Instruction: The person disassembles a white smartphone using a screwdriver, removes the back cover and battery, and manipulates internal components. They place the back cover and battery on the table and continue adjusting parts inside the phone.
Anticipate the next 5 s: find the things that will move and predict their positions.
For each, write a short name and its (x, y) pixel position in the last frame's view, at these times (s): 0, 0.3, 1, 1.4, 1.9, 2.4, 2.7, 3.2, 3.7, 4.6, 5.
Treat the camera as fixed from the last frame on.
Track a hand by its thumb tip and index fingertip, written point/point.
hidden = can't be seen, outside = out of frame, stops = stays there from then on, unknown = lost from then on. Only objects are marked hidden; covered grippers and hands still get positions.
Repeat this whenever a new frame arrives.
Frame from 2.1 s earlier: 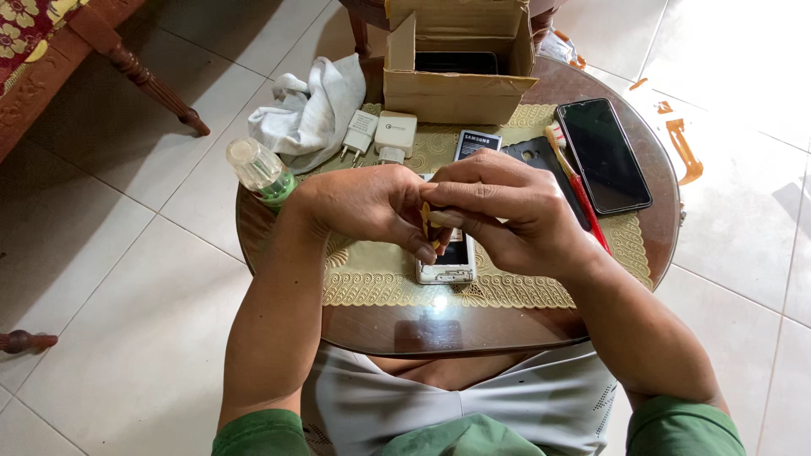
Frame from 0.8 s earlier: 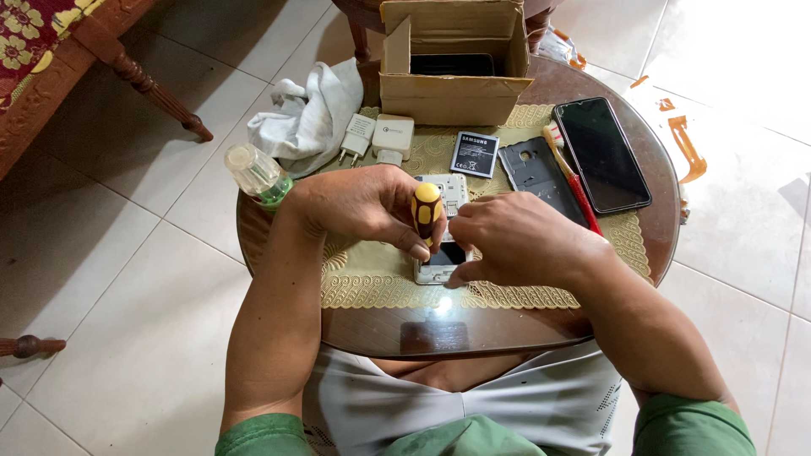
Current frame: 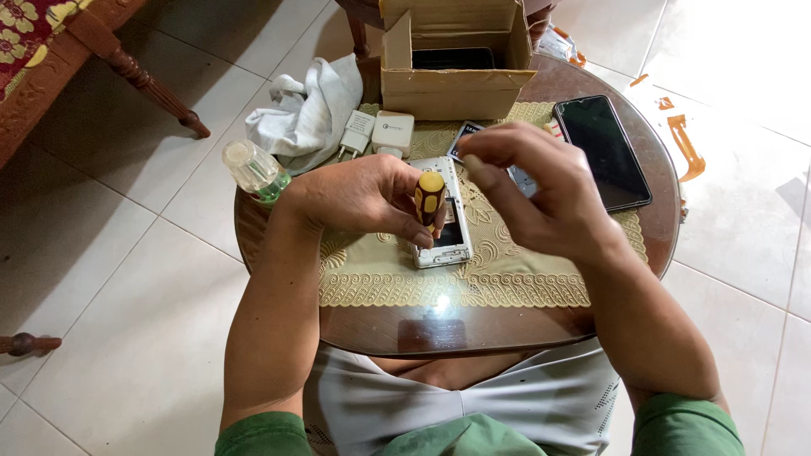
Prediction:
left hand: (428, 246)/(442, 230) (435, 234)/(443, 231) (412, 227)/(444, 205) (414, 215)/(443, 203) (410, 234)/(437, 209) (405, 225)/(429, 209) (412, 223)/(435, 204) (407, 231)/(430, 215) (406, 223)/(426, 211) (401, 225)/(427, 202) (410, 219)/(431, 203)
right hand: (471, 166)/(465, 151) (416, 218)/(424, 185) (413, 210)/(428, 187) (421, 203)/(423, 186) (413, 213)/(408, 187) (409, 205)/(403, 171) (405, 208)/(400, 162) (410, 199)/(402, 163) (419, 201)/(411, 168) (420, 201)/(405, 167) (417, 193)/(411, 163)

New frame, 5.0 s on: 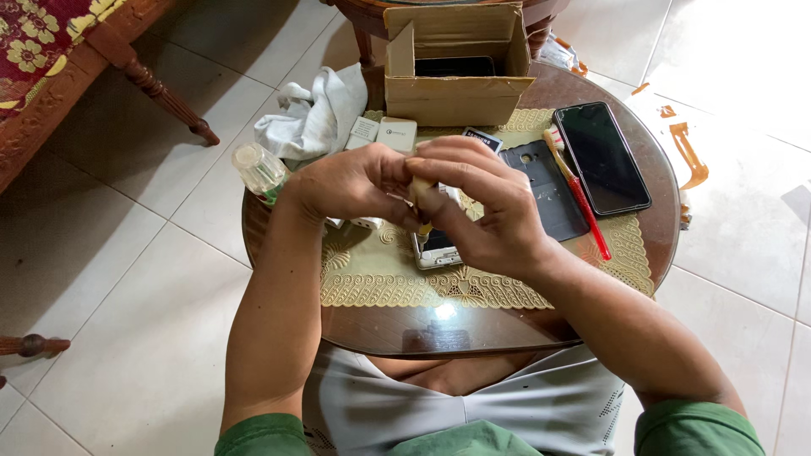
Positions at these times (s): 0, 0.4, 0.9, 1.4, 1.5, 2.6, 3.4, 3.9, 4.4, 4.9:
yellow and brown screwdriver: (422, 215) (421, 216) (423, 211) (426, 212) (425, 212) (423, 218) (409, 183) (458, 193) (454, 218) (455, 218)
left hand: (414, 224)/(435, 209) (414, 231)/(433, 212) (420, 231)/(433, 215) (426, 227)/(438, 218) (416, 239)/(438, 226) (414, 243)/(438, 231) (413, 216)/(432, 197) (460, 220)/(476, 204) (449, 250)/(468, 231) (451, 246)/(473, 224)
right hand: (421, 198)/(416, 169) (418, 209)/(410, 172) (408, 232)/(410, 173) (411, 206)/(413, 165) (423, 199)/(414, 159) (424, 206)/(415, 168) (464, 146)/(453, 122) (472, 187)/(474, 124) (454, 208)/(460, 171) (452, 207)/(458, 172)

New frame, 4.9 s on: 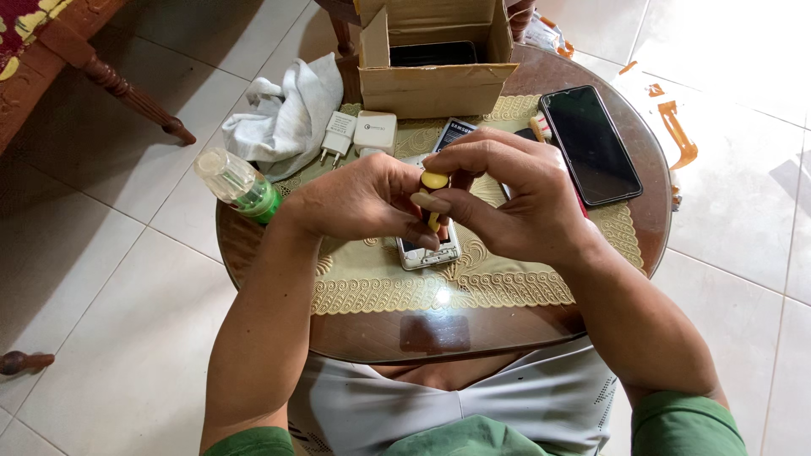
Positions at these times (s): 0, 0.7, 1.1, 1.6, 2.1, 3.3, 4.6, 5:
yellow and brown screwdriver: (433, 212) (472, 173) (493, 206) (488, 229) (505, 222) (486, 235) stops
left hand: (431, 241)/(453, 217) (479, 192)/(478, 185) (434, 150)/(436, 163) (391, 136)/(378, 150) (389, 144)/(376, 151) (374, 223)/(371, 220) (393, 237)/(384, 214) (395, 251)/(381, 218)
right hand: (428, 201)/(432, 165) (462, 145)/(467, 94) (463, 173)/(459, 159) (458, 207)/(465, 176) (475, 199)/(479, 171) (410, 217)/(412, 159) (416, 202)/(433, 169) (419, 211)/(419, 157)

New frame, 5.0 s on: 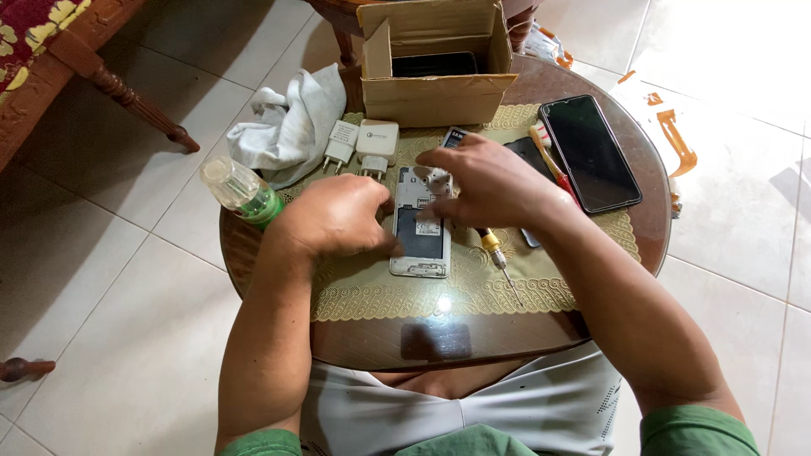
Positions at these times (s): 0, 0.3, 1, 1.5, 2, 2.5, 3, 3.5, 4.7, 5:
white smartphone body: (421, 220) (423, 221) (426, 215) (421, 204) (425, 202) (427, 201) (427, 199) (415, 192) (402, 190) (402, 190)
left hand: (398, 257)/(385, 224) (406, 288)/(378, 233) (412, 282)/(378, 241) (411, 220)/(400, 220) (407, 206)/(412, 207) (402, 201)/(412, 209) (418, 189)/(423, 191) (413, 170)/(422, 165) (402, 161)/(414, 167) (404, 161)/(412, 167)
right hand: (422, 218)/(422, 165) (421, 224)/(409, 163) (426, 158)/(421, 141) (433, 148)/(426, 131) (437, 147)/(430, 133) (438, 148)/(431, 137) (437, 144)/(433, 133) (466, 109)/(451, 112) (449, 136)/(433, 133) (446, 140)/(435, 136)

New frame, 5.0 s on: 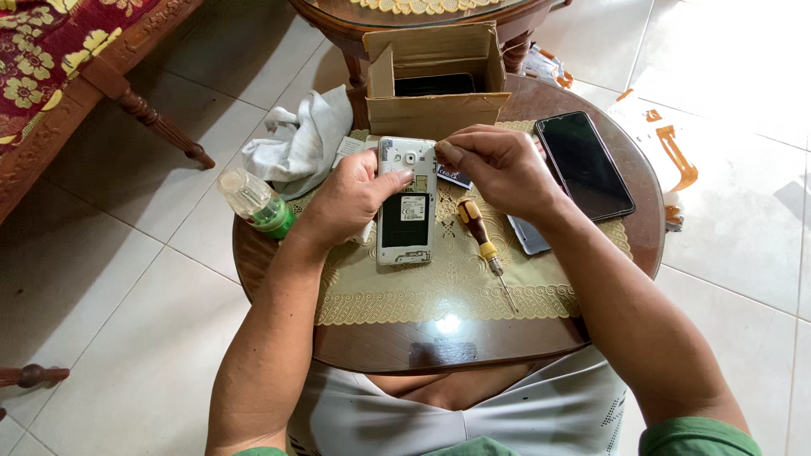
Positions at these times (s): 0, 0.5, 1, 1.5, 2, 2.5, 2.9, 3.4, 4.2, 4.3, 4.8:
yellow and brown screwdriver: (485, 248) (485, 248) (485, 248) (485, 248) (485, 248) (485, 248) (490, 248) (516, 214) (534, 171) (535, 166) (488, 206)
white smartphone body: (407, 200) (413, 205) (413, 207) (414, 208) (411, 208) (403, 202) (394, 194) (387, 189) (391, 195) stops
left hand: (409, 172)/(417, 178) (417, 178)/(421, 183) (420, 179)/(426, 184) (420, 179)/(426, 185) (417, 180)/(422, 184) (406, 176)/(412, 181) (394, 164)/(406, 162) (383, 159)/(395, 153) (388, 163)/(400, 164) stops
right hand: (448, 152)/(438, 149) (440, 153)/(445, 156) (444, 149)/(458, 160) (454, 150)/(459, 150) (457, 138)/(468, 152) (479, 140)/(486, 153) (463, 202)/(481, 195) (494, 179)/(496, 169) (524, 121)/(500, 112) (530, 114)/(508, 106) (466, 173)/(462, 166)

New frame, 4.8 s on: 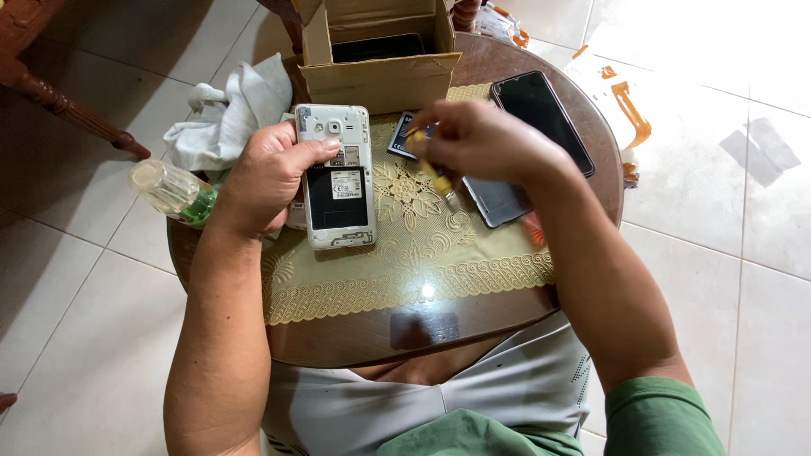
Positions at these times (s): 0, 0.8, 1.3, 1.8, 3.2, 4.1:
yellow and brown screwdriver: (438, 181) (419, 210) stops
white smartphone body: (337, 176) (350, 206) (349, 196) (351, 196) (352, 198) (363, 216)
left hand: (330, 140)/(344, 139) (353, 170)/(355, 181) (351, 161)/(348, 172) (352, 160)/(349, 172) (354, 163)/(351, 177) (370, 185)/(352, 169)
right hand: (414, 147)/(411, 140) (447, 128)/(448, 127) (540, 208)/(537, 196) (483, 220)/(502, 203) (557, 198)/(556, 183) (470, 225)/(507, 202)

